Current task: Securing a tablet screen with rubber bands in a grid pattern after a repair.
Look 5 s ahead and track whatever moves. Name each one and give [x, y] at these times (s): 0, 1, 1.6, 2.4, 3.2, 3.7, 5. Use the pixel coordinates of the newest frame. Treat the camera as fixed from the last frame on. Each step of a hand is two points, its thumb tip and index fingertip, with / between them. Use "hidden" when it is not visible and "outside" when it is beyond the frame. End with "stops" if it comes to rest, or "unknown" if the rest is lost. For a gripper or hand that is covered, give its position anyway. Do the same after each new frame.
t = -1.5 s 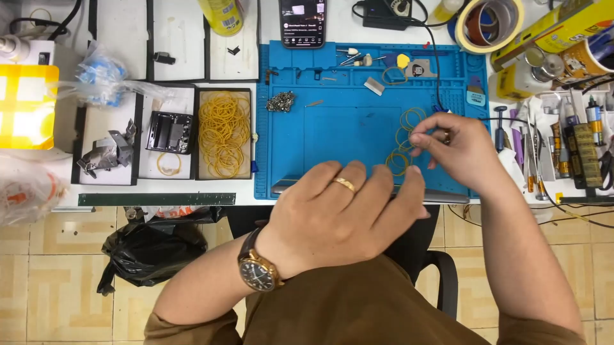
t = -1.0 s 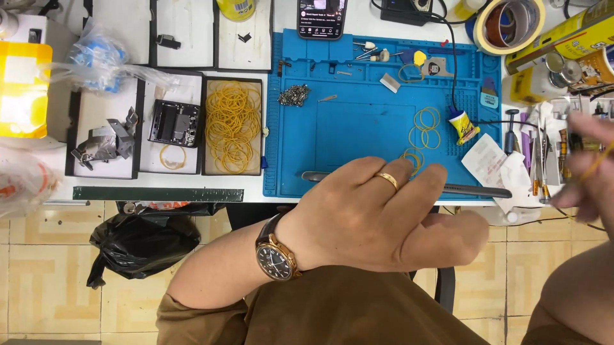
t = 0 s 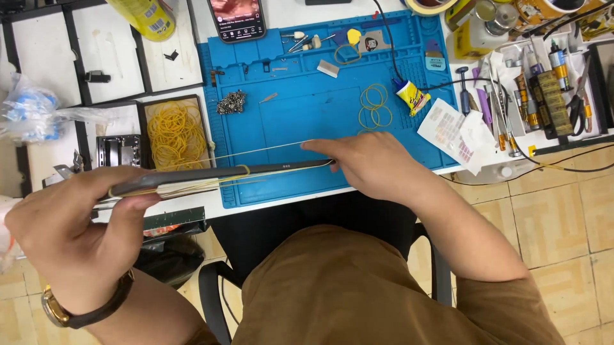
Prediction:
gray tablet: [225, 176] [294, 164] [300, 173] [266, 191] [273, 187] [285, 183] [318, 166]
yellow rubber band: [259, 150] [296, 172] [313, 174] hidden hidden hidden hidden
yellow rubber band: hidden hidden hidden [358, 105] [386, 197] [348, 180] [355, 158]
left hand: [145, 195]/[145, 177] [212, 175]/[212, 169] [287, 196]/[262, 169] [284, 172]/[282, 186] [285, 172]/[290, 177] [314, 176]/[322, 179] [252, 185]/[252, 186]
right hand: [347, 156]/[306, 144] [371, 163]/[370, 162] [373, 95]/[372, 83] [363, 98]/[363, 94] [384, 200]/[366, 152] [342, 189]/[322, 165] [365, 138]/[365, 130]

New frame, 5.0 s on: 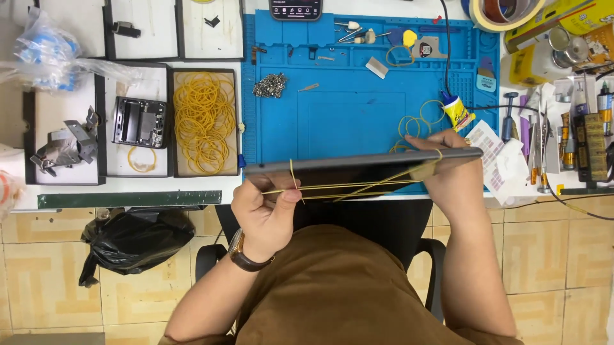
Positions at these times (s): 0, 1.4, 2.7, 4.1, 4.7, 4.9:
gray tablet: [360, 175] [345, 221] [349, 225] [378, 205] [401, 218] [405, 216]
yellow rubber band: [403, 174] [388, 217] [411, 224] [449, 204] [449, 209] [449, 211]
yellow rubber band: hidden [406, 140] [537, 231] [459, 190] [398, 188] [405, 192]
left hand: [294, 188]/[291, 188] [357, 269]/[340, 237] [400, 235]/[394, 230] [359, 193]/[334, 209] [339, 196]/[352, 230] [347, 192]/[367, 214]
right hand: [408, 152]/[409, 143] [417, 144]/[410, 139] [502, 258]/[492, 191] [444, 219]/[437, 166] [400, 231]/[414, 197] [412, 237]/[423, 198]

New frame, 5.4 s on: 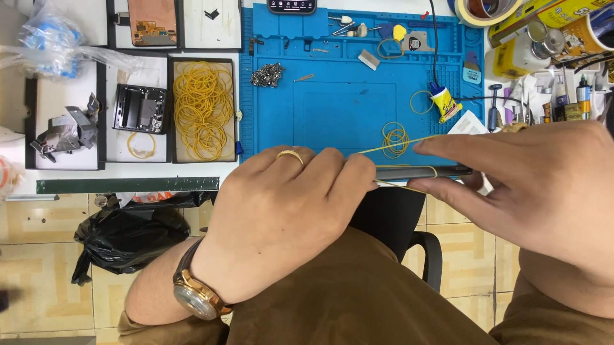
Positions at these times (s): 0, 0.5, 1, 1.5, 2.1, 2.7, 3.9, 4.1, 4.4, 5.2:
gray tablet: [379, 173] [266, 182] [195, 132] [281, 143] [293, 158] [294, 162] [276, 121] [283, 117] [283, 121] [307, 150]
yellow rubber band: [433, 172] [321, 169] [271, 144] [322, 153] [326, 175] [325, 176] [307, 121] [312, 118] [314, 120] [341, 155]
yellow rubber band: [389, 147] [271, 156] [194, 148] [281, 163] [290, 178] [291, 180] [275, 140] [282, 139] [283, 142] [306, 161]
left hand: [359, 153]/[332, 190] [194, 193]/[192, 177] [107, 145]/[101, 143] [189, 139]/[198, 143] [204, 143]/[214, 147] [205, 143]/[215, 144] [172, 144]/[185, 142] [180, 143]/[194, 142] [179, 147]/[193, 145] [197, 152]/[207, 154]
right hand: [417, 187]/[420, 153] [355, 188]/[352, 158] [316, 156]/[312, 159] [382, 152]/[369, 164] [394, 173]/[383, 132] [392, 186]/[380, 158] [372, 172]/[355, 166] [383, 173]/[372, 145] [395, 163]/[369, 161] [404, 160]/[391, 187]

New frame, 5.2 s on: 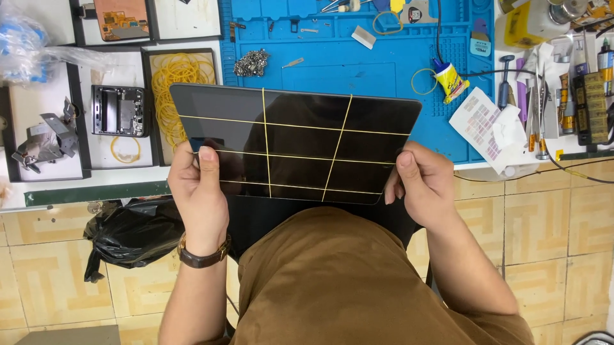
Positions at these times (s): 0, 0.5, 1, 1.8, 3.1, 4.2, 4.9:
gray tablet: [299, 146] [207, 120] [254, 122] [327, 176] [331, 219] [221, 165] [246, 177]
yellow rubber band: [337, 149] [259, 105] [310, 114] [332, 162] hidden [289, 161] [303, 178]
yellow rubber band: [299, 157] [205, 138] [253, 137] hidden hidden hidden hidden
yellow rubber band: hidden [397, 116] [393, 104] [596, 183] [441, 252] [140, 165] [94, 160]
left hand: [183, 154]/[195, 154] [102, 171]/[109, 180] [163, 160]/[170, 150] [229, 211]/[264, 187] [397, 329]/[376, 290] [100, 183]/[108, 171] [86, 178]/[95, 157]
right hand: [406, 153]/[393, 182] [418, 107]/[417, 98] [405, 97]/[403, 99] [552, 220]/[545, 154] [445, 333]/[416, 248] [329, 134]/[328, 160] [381, 215]/[365, 210]

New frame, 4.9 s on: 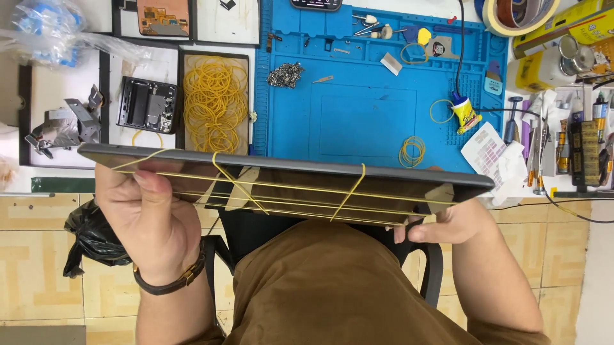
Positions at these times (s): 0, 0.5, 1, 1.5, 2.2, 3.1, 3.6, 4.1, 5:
gray tablet: [293, 187] [322, 173] [359, 195] [352, 193] [374, 188] [448, 251] [400, 227] [374, 215] [387, 229]
yellow rubber band: [349, 194] [376, 168] [418, 172] [417, 169] [452, 182] hidden hidden hidden hidden
yellow rubber band: [153, 155] [185, 186] [334, 200] [313, 194] [242, 188] hidden hidden hidden hidden
left hand: [148, 173]/[151, 152] [178, 200]/[166, 188] [241, 238]/[246, 223] [233, 233]/[225, 210] [227, 206]/[222, 188] [377, 304]/[349, 220] [415, 273]/[430, 244] [403, 268]/[416, 242] [417, 283]/[420, 260]
right hand: [412, 235]/[394, 229] [411, 176]/[412, 178] [413, 166]/[405, 194] [422, 175]/[408, 189] [401, 205]/[384, 205] [468, 252]/[449, 233] [430, 241]/[396, 211] [415, 147]/[420, 129] [429, 140]/[426, 139]

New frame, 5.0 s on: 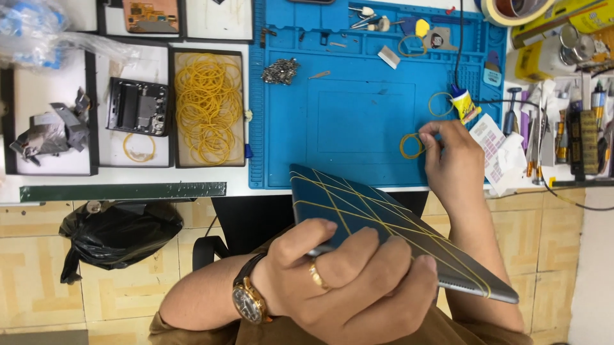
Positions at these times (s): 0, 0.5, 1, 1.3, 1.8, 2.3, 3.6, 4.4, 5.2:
gray tablet: [389, 235] [391, 234] [381, 226] [388, 229] [377, 232] [376, 233] [415, 233] [409, 233] [408, 232]
yellow rubber band: [420, 143] [458, 128] [489, 207] [513, 270] [488, 275] [486, 275] [553, 287] [546, 278] [546, 275]
left hand: [423, 292]/[425, 266] [421, 290]/[421, 272] [411, 279]/[420, 251] [406, 288]/[415, 253] [380, 300]/[398, 260] [377, 302]/[398, 260] [431, 274]/[438, 252] [424, 315]/[433, 251] [409, 301]/[425, 247]
right hand: [426, 133]/[424, 132] [458, 125]/[447, 137] [547, 277]/[522, 249] [491, 301]/[475, 248] [483, 305]/[461, 255] [480, 304]/[461, 259] [503, 301]/[496, 259] [511, 312]/[495, 262] [509, 308]/[500, 262]

